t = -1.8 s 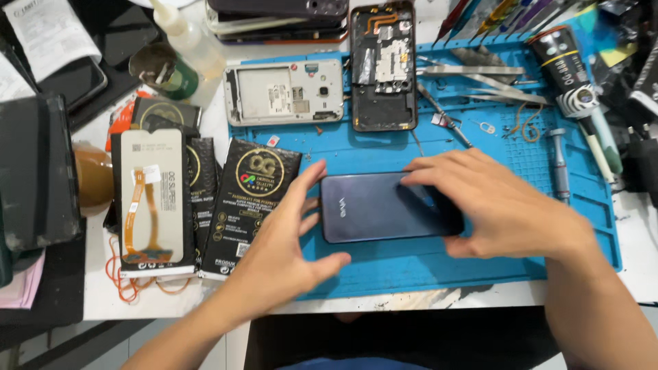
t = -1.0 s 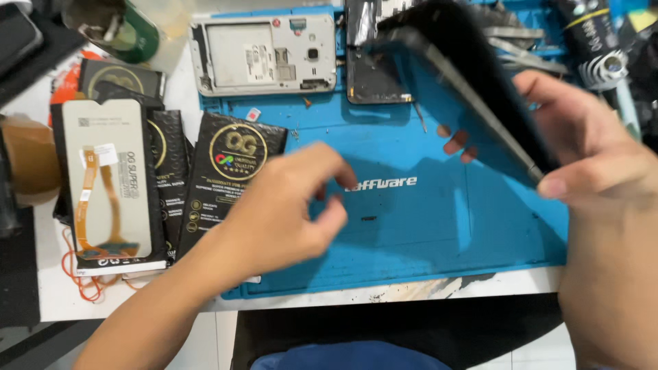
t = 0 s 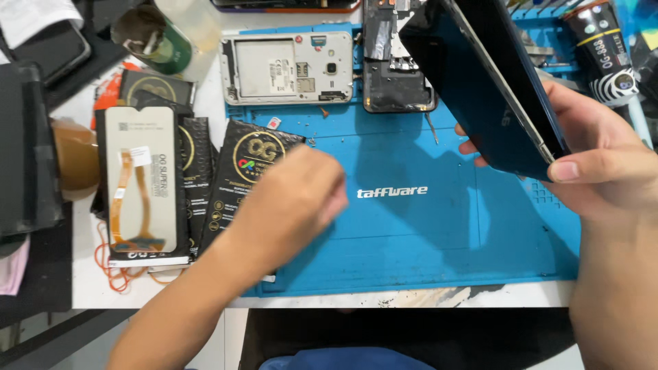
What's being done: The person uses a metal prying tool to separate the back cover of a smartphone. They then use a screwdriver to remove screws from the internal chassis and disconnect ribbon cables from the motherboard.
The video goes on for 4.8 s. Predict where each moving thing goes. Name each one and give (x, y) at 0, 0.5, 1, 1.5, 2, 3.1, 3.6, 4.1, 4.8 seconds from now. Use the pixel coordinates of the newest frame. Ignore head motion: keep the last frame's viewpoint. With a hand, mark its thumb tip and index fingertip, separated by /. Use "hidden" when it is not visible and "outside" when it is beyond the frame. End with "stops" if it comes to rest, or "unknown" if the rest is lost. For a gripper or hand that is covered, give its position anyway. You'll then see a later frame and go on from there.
dark blue vivo smartphone body: (481, 87) (473, 91) (467, 98) (461, 106) (462, 106) (463, 112) (440, 189) (407, 213) (410, 212)
dark blue phone back cover: (517, 64) (501, 62) (497, 74) (485, 85) (485, 85) (484, 91) (445, 175) (407, 212) (410, 211)
black and gold OG package: (247, 180) (247, 180) (264, 198) (260, 220) (247, 247) stops
left hand: (339, 187)/(331, 186) (271, 122)/(278, 113) (294, 200)/(266, 126) (307, 231)/(277, 173) (330, 149)/(337, 147) (334, 155)/(355, 141) (323, 174)/(314, 109) (291, 146)/(312, 87) (281, 133)/(271, 75)
right hand: (554, 172)/(493, 90) (547, 173)/(499, 109) (538, 179)/(501, 117) (534, 182)/(496, 122) (538, 180)/(503, 120) (532, 180)/(500, 121) (507, 238)/(493, 170) (483, 241)/(443, 202) (576, 169)/(600, 166)

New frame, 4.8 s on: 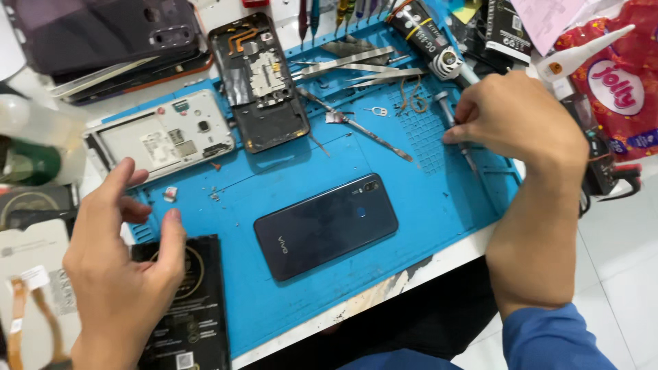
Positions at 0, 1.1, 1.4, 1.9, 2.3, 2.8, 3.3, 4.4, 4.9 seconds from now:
gray precision screwdriver: (458, 134) (211, 210) (205, 194) (196, 201) (201, 206) (182, 184) (137, 168) (136, 169) (141, 166)
left hand: (166, 209)/(128, 164) (181, 223)/(173, 215) (179, 223)/(171, 213) (179, 222)/(172, 212) (189, 222)/(183, 206) (147, 202)/(139, 183) (157, 145)/(143, 157) (150, 143)/(144, 144) (146, 152)/(147, 142)
right hand: (447, 139)/(465, 130) (284, 183)/(279, 178) (274, 168)/(268, 161) (270, 175)/(264, 169) (281, 181)/(275, 172) (259, 159)/(256, 152) (209, 144)/(201, 134) (211, 145)/(206, 136) (216, 144)/(210, 136)

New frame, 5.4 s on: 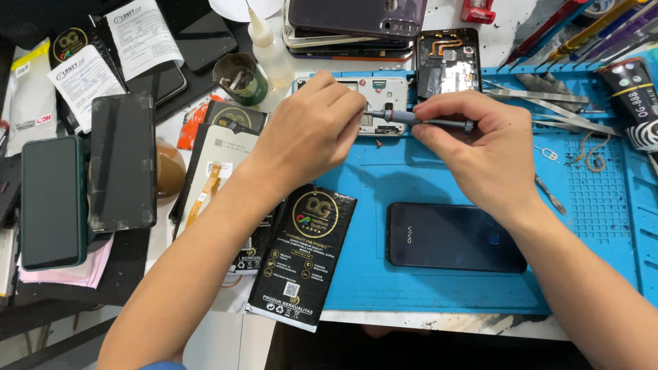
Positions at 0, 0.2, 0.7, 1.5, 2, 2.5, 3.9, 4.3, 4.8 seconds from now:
dark blue phone back cover: (456, 237) (456, 237) (456, 237) (456, 237) (456, 237) (456, 237) (460, 236) (469, 238) (472, 211)
gray precision screwdriver: (414, 119) (417, 119) (435, 127) (430, 143) (446, 131) (457, 119) (602, 112) (645, 121) outside
left hand: (357, 107)/(350, 115) (342, 105)/(345, 108) (326, 114)/(333, 108) (381, 139)/(382, 133) (360, 123)/(351, 118) (368, 187)/(361, 187) (440, 274)/(463, 198) (448, 278)/(469, 201) (461, 238)/(454, 202)
right hand: (416, 125)/(419, 115) (422, 127)/(423, 116) (437, 134)/(441, 122) (435, 152)/(436, 138) (448, 136)/(450, 125) (461, 125)/(464, 114) (637, 101)/(630, 81) outside outside

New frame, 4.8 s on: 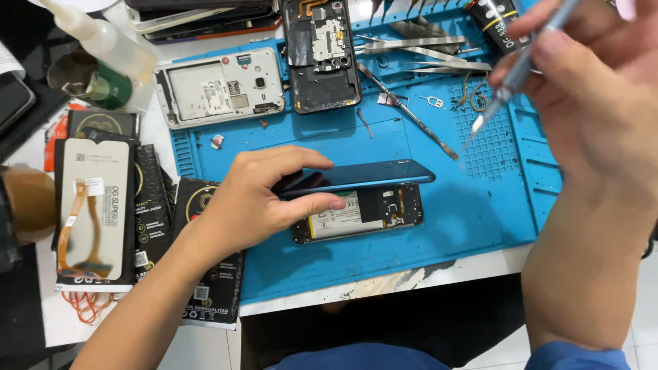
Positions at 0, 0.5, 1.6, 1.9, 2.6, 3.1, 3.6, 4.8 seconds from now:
dark blue phone back cover: (356, 177) (354, 180) (362, 253) (363, 253) (363, 255) (365, 253) (368, 251) (357, 263)
gray precision screwdriver: (516, 74) (487, 182) (478, 216) (445, 220) (435, 227) (458, 227) (436, 224) (416, 245)
left hand: (340, 209)/(330, 172) (343, 216)/(334, 178) (333, 285)/(338, 255) (329, 281)/(334, 252) (331, 284)/(332, 249) (332, 282)/(333, 249) (332, 282)/(333, 249) (320, 278)/(331, 249)
right hand: (548, 41)/outside (493, 178)/(533, 122) (475, 222)/(550, 211) (434, 234)/(485, 218) (421, 236)/(469, 232) (443, 236)/(499, 231) (427, 234)/(467, 229) (408, 259)/(411, 233)

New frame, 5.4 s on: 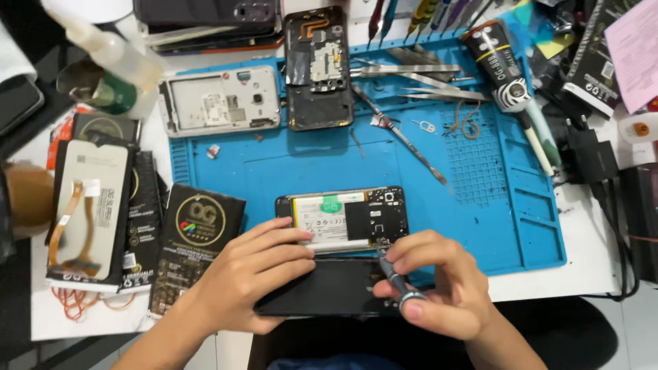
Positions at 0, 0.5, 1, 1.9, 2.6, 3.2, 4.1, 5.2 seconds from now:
dark blue phone back cover: (331, 287) (335, 288) (345, 281) (344, 283) (349, 280) stops
gray precision screwdriver: (397, 281) (400, 274) (417, 254) (382, 258) (398, 253) (393, 257) (398, 248) (397, 246)
left hand: (293, 304)/(314, 266) (298, 303)/(315, 265) (286, 312)/(314, 268) (315, 313)/(331, 262) (315, 308)/(329, 260) (315, 308)/(329, 261) (317, 312)/(315, 267) (325, 320)/(313, 268)
right hand: (404, 307)/(403, 271) (391, 278)/(414, 294) (438, 266)/(433, 264) (375, 301)/(386, 268) (412, 276)/(404, 223) (402, 278)/(397, 245) (410, 270)/(394, 235) (408, 258)/(403, 261)

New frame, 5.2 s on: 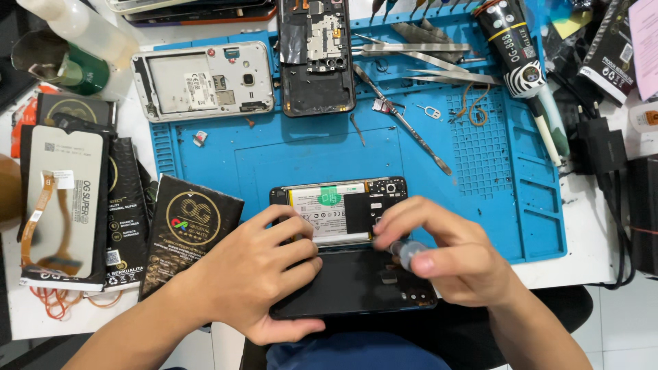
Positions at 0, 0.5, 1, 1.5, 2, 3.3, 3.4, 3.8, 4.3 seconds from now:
gray precision screwdriver: (405, 251) (404, 258) (401, 255) (400, 259) (424, 247) (442, 176) (453, 172) stops
left hand: (326, 324)/(312, 268) (329, 325)/(307, 270) (327, 325)/(304, 272) (327, 325)/(308, 270) (326, 325)/(326, 265) (386, 228)/(377, 227) (373, 229)/(363, 228) (260, 149)/(253, 145) (193, 108)/(201, 96)
right hand: (416, 263)/(412, 269) (418, 278)/(403, 244) (401, 286)/(387, 231) (431, 274)/(416, 278) (427, 254)/(461, 260) (443, 180)/(494, 135) (457, 171)/(514, 133) (460, 170)/(516, 134) (457, 170)/(510, 130)

